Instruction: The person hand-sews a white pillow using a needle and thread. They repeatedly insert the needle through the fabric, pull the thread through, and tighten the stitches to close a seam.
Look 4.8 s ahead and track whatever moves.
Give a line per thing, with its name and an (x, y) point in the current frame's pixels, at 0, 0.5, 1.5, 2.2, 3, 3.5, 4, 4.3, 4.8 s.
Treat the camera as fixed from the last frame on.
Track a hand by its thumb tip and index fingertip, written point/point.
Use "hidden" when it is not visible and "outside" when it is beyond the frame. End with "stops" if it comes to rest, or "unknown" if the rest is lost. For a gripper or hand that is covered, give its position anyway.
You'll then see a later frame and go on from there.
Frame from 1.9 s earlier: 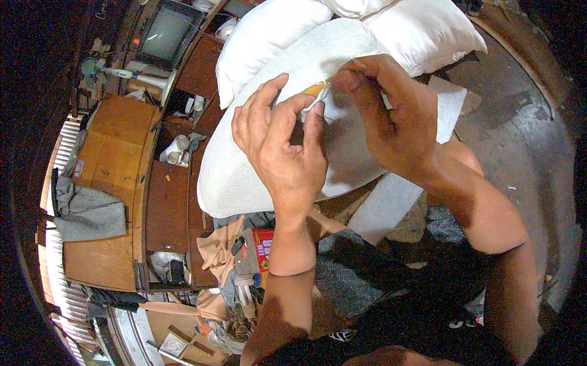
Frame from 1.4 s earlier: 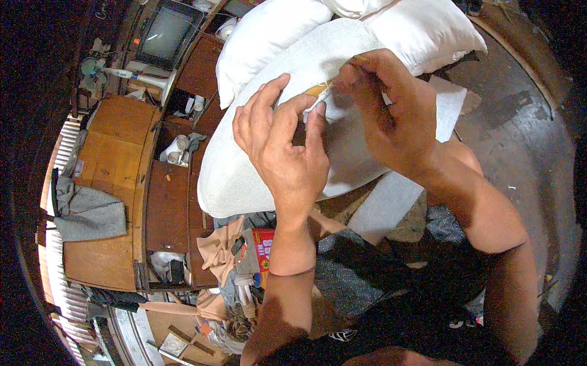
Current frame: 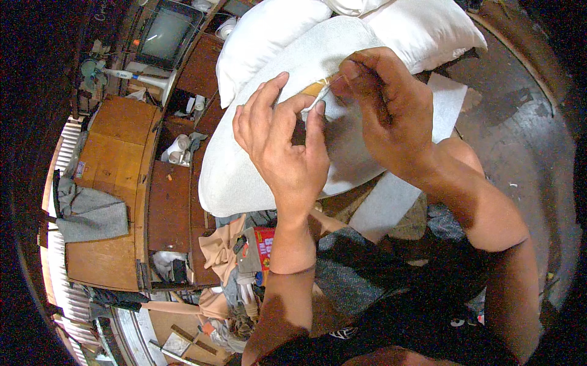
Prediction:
curved sewing needle with white thread: (336, 78) (334, 79) (333, 80) (330, 79) (333, 78) (330, 78) (334, 78) (334, 82) (326, 90)
right hand: (344, 76)/(348, 63) (343, 84)/(343, 71) (342, 83)/(342, 73) (343, 82)/(338, 72) (342, 81)/(343, 64) (343, 80)/(341, 65) (343, 69)/(341, 66) (346, 63)/(336, 76) (338, 75)/(328, 86)

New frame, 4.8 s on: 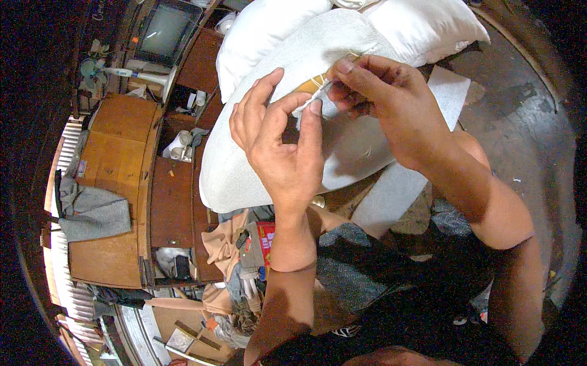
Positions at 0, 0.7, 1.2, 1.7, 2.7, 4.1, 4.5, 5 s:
curved sewing needle with white thread: (327, 82) (319, 93) (352, 87) (311, 101) (123, 172) (349, 202) (381, 156) (375, 80)
large white cushion with open seam: (299, 113) (302, 114) (309, 120) (308, 117) (309, 116) (328, 123) (328, 123) (324, 118)
left hand: (313, 106)/(305, 99) (315, 102)/(306, 90) (321, 103)/(316, 93) (314, 104)/(310, 92) (120, 193)/(122, 182) (298, 203)/(281, 195) (316, 176)/(285, 154) (338, 116)/(317, 107)
right hand: (339, 66)/(329, 79) (361, 60)/(358, 35) (404, 60)/(390, 36) (364, 56)/(344, 34) (365, 47)/(342, 32) (390, 230)/(365, 200) (406, 156)/(378, 125) (407, 98)/(394, 76)

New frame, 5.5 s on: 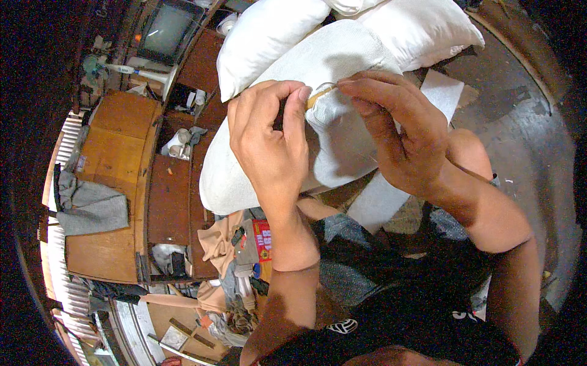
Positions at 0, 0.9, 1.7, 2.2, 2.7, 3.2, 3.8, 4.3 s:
curved sewing needle with white thread: (330, 85) (336, 87) (343, 81) (343, 81) (344, 81) (355, 57) (341, 68) (341, 58)
left hand: (300, 92)/(296, 92) (294, 105)/(293, 101) (314, 115)/(308, 98) (311, 123)/(303, 105) (311, 122)/(307, 115) (315, 120)/(297, 99) (300, 119)/(298, 102) (312, 112)/(301, 109)
right hand: (363, 101)/(348, 85) (361, 103)/(356, 85) (376, 92)/(364, 78) (373, 93)/(364, 78) (372, 95)/(360, 79) (370, 95)/(357, 73) (343, 114)/(329, 87) (339, 101)/(327, 76)

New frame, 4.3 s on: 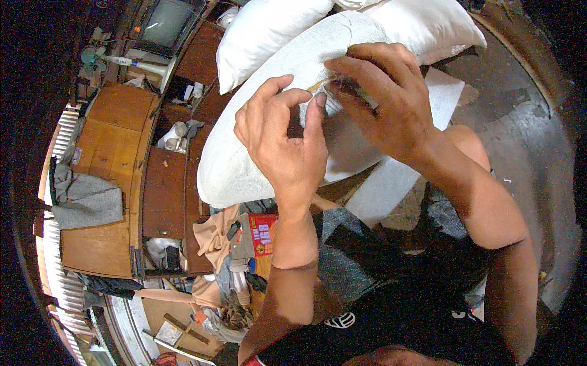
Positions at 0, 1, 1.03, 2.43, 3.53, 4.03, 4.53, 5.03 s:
curved sewing needle with white thread: (349, 48) (342, 77) (341, 78) (342, 71) (350, 66) (344, 69) (345, 65) (350, 63)
large white cushion with open seam: (304, 110) (298, 109) (298, 109) (285, 122) stops
left hand: (316, 101)/(306, 97) (314, 96)/(304, 78) (315, 96)/(304, 78) (324, 91)/(312, 75) stops
right hand: (344, 90)/(333, 64) (369, 92)/(353, 79) (368, 94)/(352, 81) (366, 95)/(353, 79) (376, 73)/(363, 67) (372, 80)/(359, 71) (373, 73)/(360, 65) (376, 60)/(361, 55)

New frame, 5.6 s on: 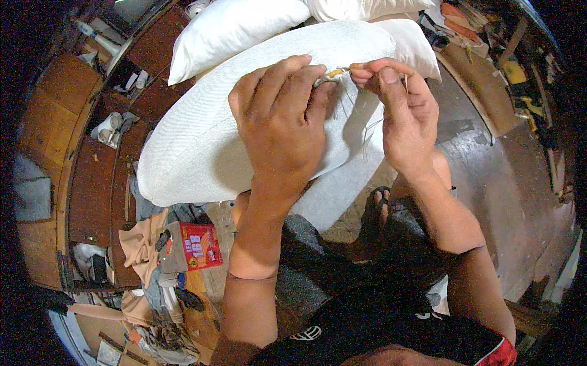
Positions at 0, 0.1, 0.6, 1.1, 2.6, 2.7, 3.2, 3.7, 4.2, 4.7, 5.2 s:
left hand: (325, 87)/(320, 74) (327, 88)/(320, 74) (325, 90)/(317, 71) (321, 89)/(316, 70) (322, 90)/(314, 71) (323, 90)/(315, 71) (319, 90)/(313, 71) (310, 87)/(308, 74) (306, 86)/(305, 73) (305, 86)/(304, 73) (315, 83)/(315, 71)
right hand: (387, 70)/(366, 63) (388, 67)/(366, 62) (384, 75)/(365, 67) (384, 72)/(363, 65) (381, 79)/(359, 74) (381, 80)/(361, 73) (382, 70)/(360, 65) (385, 68)/(360, 64) (379, 73)/(358, 66) (378, 65)/(352, 61) (375, 66)/(351, 64)

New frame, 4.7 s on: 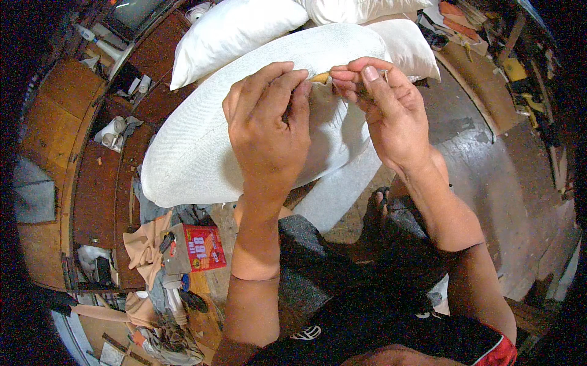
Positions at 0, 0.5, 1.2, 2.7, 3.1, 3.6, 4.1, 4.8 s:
curved sewing needle with white thread: (344, 71) (342, 71) (138, 126) (287, 203) (360, 149) (374, 77) (352, 77) (351, 74)
large white cushion with open seam: (269, 116) (274, 114) (284, 107) (284, 107) (284, 107) (280, 104) stops
left hand: (302, 88)/(300, 76) (311, 85)/(311, 73) (131, 134)/(138, 124) (282, 214)/(263, 211) (298, 155)/(283, 146) (301, 99)/(296, 82) (293, 100)/(286, 91) (295, 105)/(290, 95)
right hand: (372, 66)/(348, 63) (370, 67)/(346, 66) (353, 73)/(345, 68) (334, 224)/(320, 197) (363, 160)/(343, 138) (374, 87)/(360, 74) (361, 96)/(353, 81) (357, 92)/(356, 76)

